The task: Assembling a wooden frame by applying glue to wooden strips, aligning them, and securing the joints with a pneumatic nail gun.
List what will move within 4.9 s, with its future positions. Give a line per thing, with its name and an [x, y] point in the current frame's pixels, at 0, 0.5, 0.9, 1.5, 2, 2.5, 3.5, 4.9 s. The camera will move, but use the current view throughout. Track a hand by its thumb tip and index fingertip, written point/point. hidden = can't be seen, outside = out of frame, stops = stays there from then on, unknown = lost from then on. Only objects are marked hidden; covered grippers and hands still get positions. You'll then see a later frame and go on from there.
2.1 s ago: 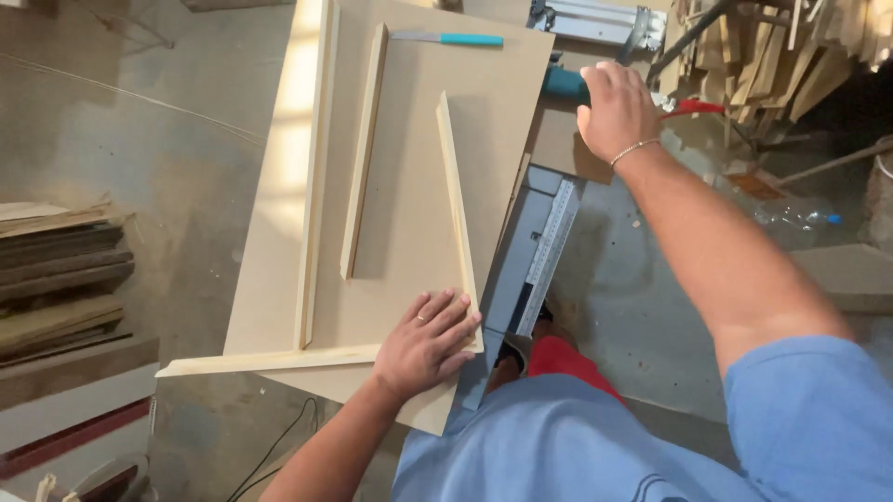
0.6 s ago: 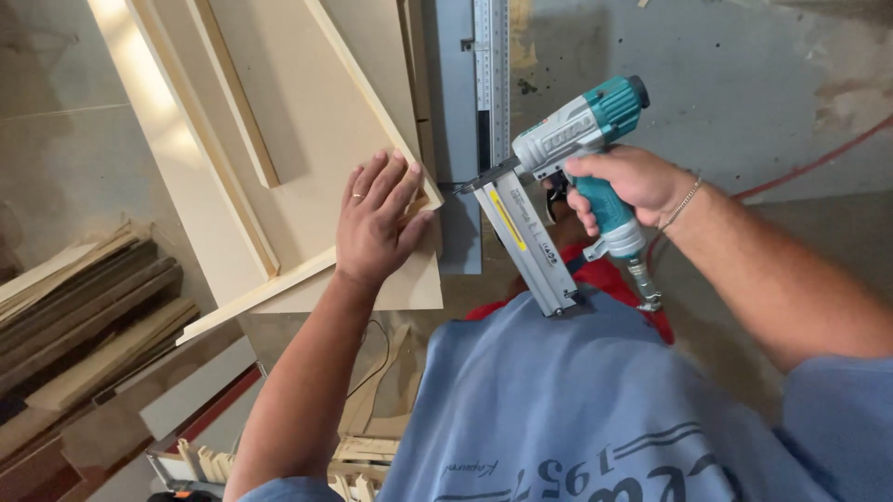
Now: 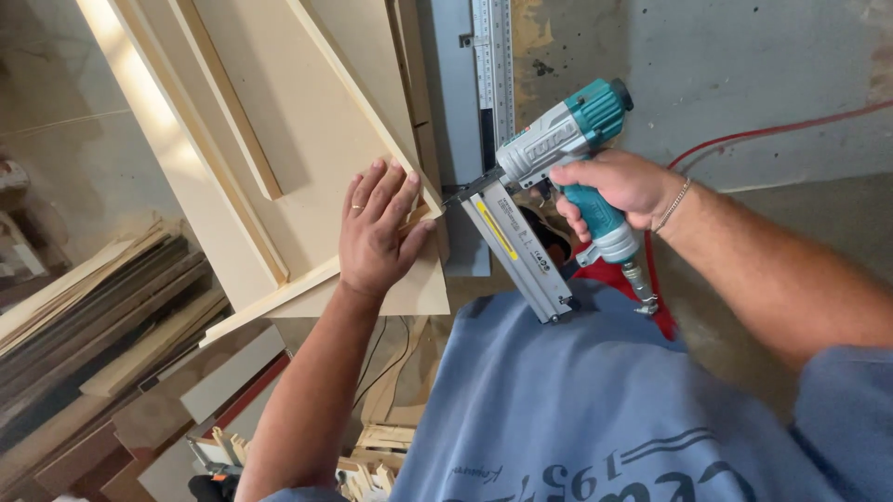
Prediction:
teal and silver pneumatic nail gun: [561, 179] [552, 183] [552, 183] [556, 184] [551, 185] [550, 186] [604, 173] outside
short mitered wooden strip: [357, 95] [359, 98] [359, 99] [358, 96] [360, 98] [361, 102] [355, 98] [339, 52]
long mitered wooden strip: [315, 278] [315, 275] [316, 276] [322, 275] [324, 273] [323, 274] [313, 291] [279, 310]
left hand: [434, 220]/[415, 174] [435, 220]/[417, 174] [436, 221]/[417, 175] [435, 223]/[416, 178] [435, 224]/[416, 179] [435, 225]/[416, 180] [437, 227]/[417, 181] [429, 245]/[428, 239]
right hand: [545, 171]/[568, 206] [540, 174]/[565, 213] [539, 177]/[569, 211] [543, 175]/[566, 211] [540, 180]/[564, 214] [537, 179]/[563, 214] [594, 173]/[610, 208] outside

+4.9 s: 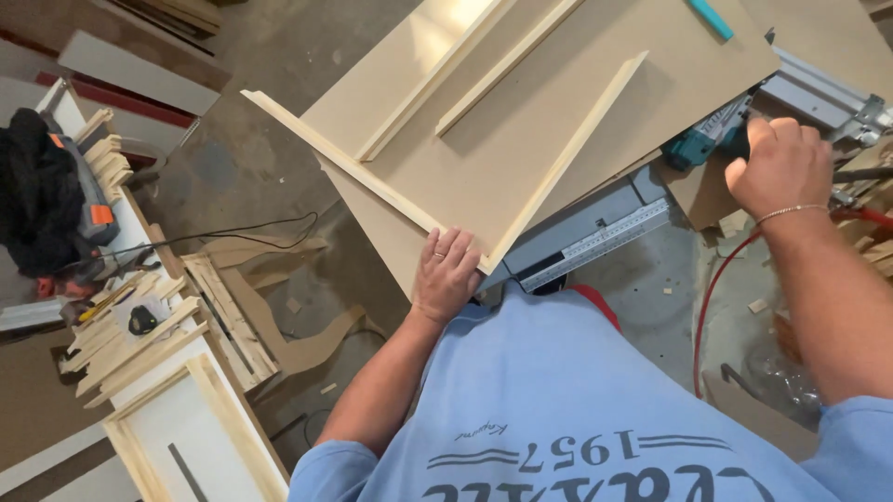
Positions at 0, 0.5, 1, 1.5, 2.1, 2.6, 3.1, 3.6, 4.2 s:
short mitered wooden strip: [572, 151] [621, 192] [503, 224] [467, 243] [588, 312] [549, 327] [479, 301] [452, 296] [465, 298]
long mitered wooden strip: [360, 173] [325, 219] [423, 204] [389, 366] [478, 269] [314, 208] [324, 163] [331, 140] [317, 138]
left hand: [469, 261]/[473, 259] [454, 232]/[453, 192] [457, 235]/[450, 175] [490, 277]/[487, 218] [511, 304]/[504, 244] [451, 358]/[439, 352] [349, 304]/[354, 298] [362, 291]/[358, 283] [373, 265]/[367, 280]
right hand: [749, 171]/[759, 139] [491, 219]/[481, 177] [493, 246]/[483, 199] [480, 244]/[476, 214] [621, 175]/[594, 135] [609, 325]/[577, 255] [516, 290]/[519, 257] [622, 263]/[592, 269] [601, 302]/[546, 271]

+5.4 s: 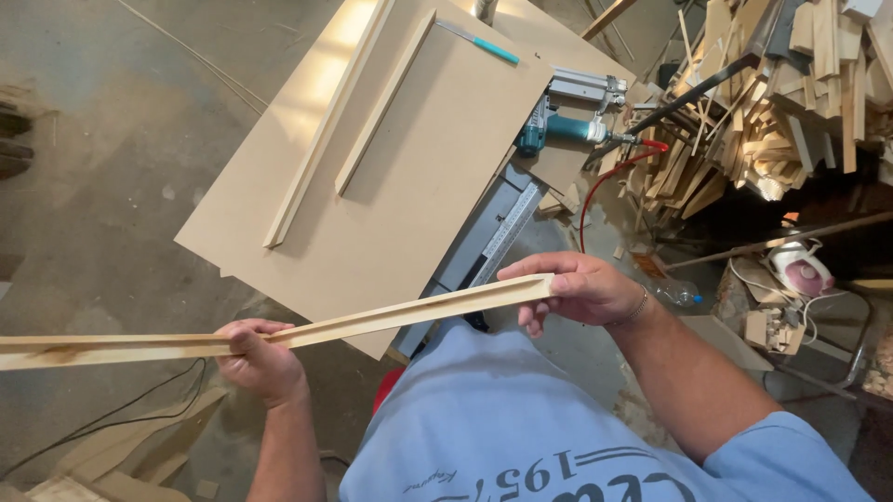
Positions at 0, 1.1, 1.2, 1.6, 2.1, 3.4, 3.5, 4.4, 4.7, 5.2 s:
short mitered wooden strip: [416, 311] [365, 292] [365, 290] [364, 297] [362, 300] [340, 309] [335, 309] [395, 272] stops
long mitered wooden strip: [98, 350] [177, 165] [196, 143] [237, 140] [247, 140] [243, 146] [239, 146] [248, 145] stops
long mitered wooden strip: [329, 119] [329, 119] [329, 119] [329, 119] [329, 119] [627, 141] [666, 144] [349, 240] [313, 280] [324, 254]
knife with teal handle: [479, 42] [479, 42] [479, 42] [479, 42] [479, 42] [479, 42] [479, 42] [479, 42] [482, 47] [556, 55]
left hand: [230, 333]/[258, 335] [228, 281]/[237, 294] [230, 273]/[240, 285] [241, 266]/[251, 286] [243, 280]/[244, 287] [360, 304]/[339, 286] [394, 301]/[376, 281] [414, 231]/[428, 254] [379, 256]/[397, 267] [384, 227]/[404, 244]
right hand: [556, 284]/[500, 274] [504, 268]/[486, 262] [503, 267]/[489, 265] [496, 262]/[487, 257] [354, 236]/[366, 233] unknown

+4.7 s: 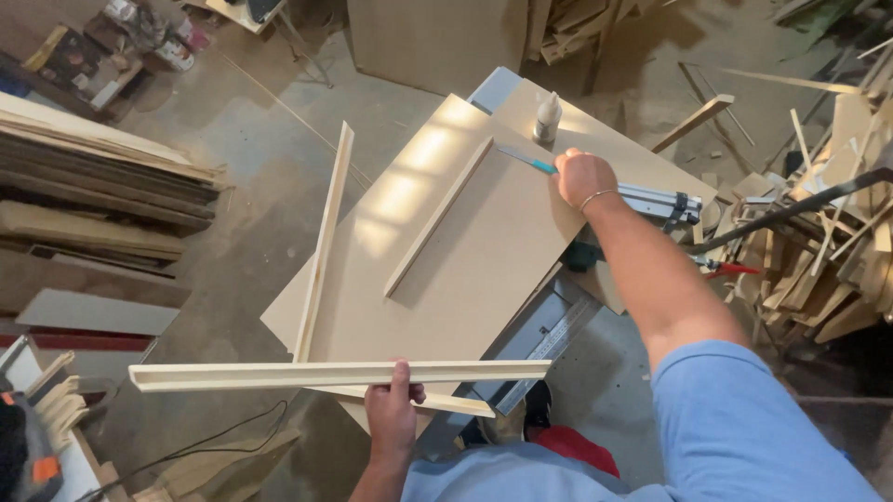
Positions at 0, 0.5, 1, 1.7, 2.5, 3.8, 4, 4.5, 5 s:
short mitered wooden strip: [426, 400] [426, 400] [426, 400] [380, 393] [371, 370] stops
long mitered wooden strip: [324, 244] [324, 244] [324, 244] [324, 235] [305, 244] [303, 258] stops
long mitered wooden strip: [342, 374] [354, 348] [444, 260] [516, 237] [499, 287] [486, 302] stops
knife with teal handle: [537, 163] [625, 164] [631, 165] [631, 165] hidden hidden hidden hidden hidden
left hand: [400, 361]/[417, 372] [408, 335]/[425, 352] [494, 295]/[491, 289] [463, 411]/[461, 402] [454, 397]/[449, 390] stops
right hand: [558, 175]/[565, 177] [643, 170]/[654, 164] [551, 351]/[535, 328] [523, 327]/[540, 306] [485, 378]/[492, 363] [477, 387]/[486, 355] [478, 387]/[486, 356] [477, 387]/[485, 360] [475, 385]/[484, 363]

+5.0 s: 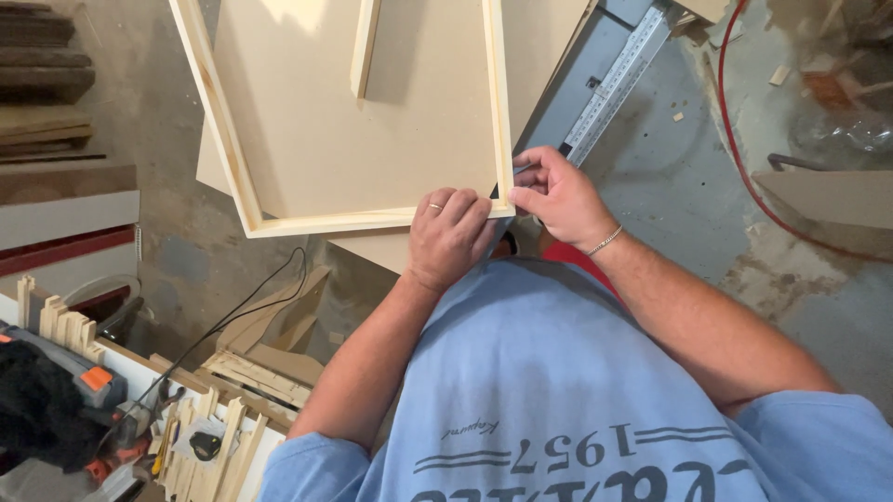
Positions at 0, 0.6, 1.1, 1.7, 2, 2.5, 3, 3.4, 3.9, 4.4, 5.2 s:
short mitered wooden strip: [380, 219] [375, 218] [371, 216] [364, 209] [362, 209] [369, 207] [385, 209] [381, 210] [376, 210] [380, 211] [376, 201]
long mitered wooden strip: [207, 84] [203, 83] [196, 79] [190, 84] [189, 87] [196, 74] [214, 37] [207, 39] [199, 51] outside outside
long mitered wooden strip: [497, 72] [496, 72] [493, 69] [488, 67] [487, 69] [489, 65] [489, 59] [489, 59] [489, 61] outside outside
left hand: [494, 214]/[486, 210] [489, 212]/[512, 170] [488, 210]/[507, 170] [489, 205]/[499, 163] [492, 204]/[504, 157] [495, 205]/[503, 157] [495, 201]/[507, 154] [497, 204]/[506, 155] [497, 203]/[507, 157] [496, 203]/[508, 156] [495, 202]/[502, 160]
right hand: [513, 192]/[517, 160] [504, 217]/[519, 195] [504, 212]/[515, 195] [512, 206]/[509, 191] [513, 206]/[504, 192] [514, 209]/[509, 194] [509, 195]/[517, 193] [497, 203]/[520, 198] [496, 201]/[520, 198] [502, 198]/[518, 197] outside

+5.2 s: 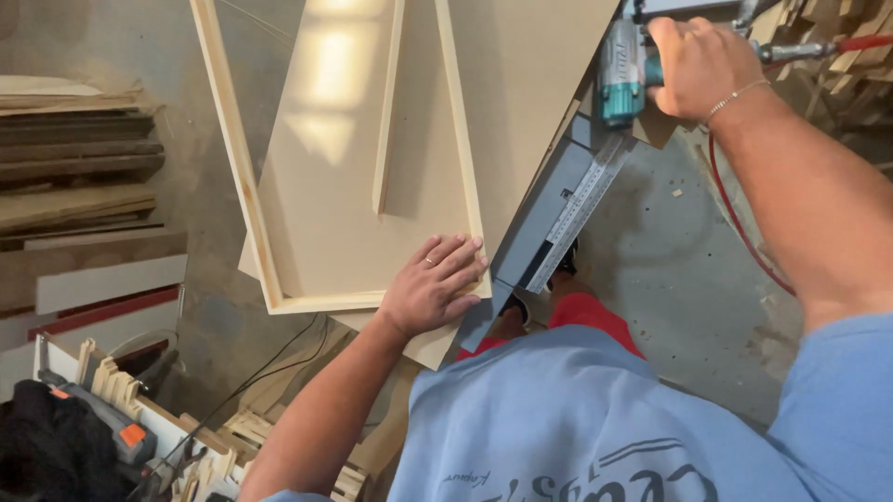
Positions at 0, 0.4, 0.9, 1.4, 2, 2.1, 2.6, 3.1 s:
teal and silver pneumatic nail gun: [645, 59] [692, 215] [599, 291] [591, 302] stops
long mitered wooden strip: [234, 142] [243, 172] [271, 159] [281, 164] [278, 163] [279, 163] [277, 153] [283, 156]
long mitered wooden strip: [462, 132] [466, 164] [472, 170] stops
right hand: [658, 97]/[664, 36] [672, 234]/[700, 229] [591, 297]/[586, 306] [583, 301]/[566, 298] [578, 302]/[568, 309] [578, 303]/[570, 311] [576, 298]/[584, 322] [575, 298]/[578, 318]

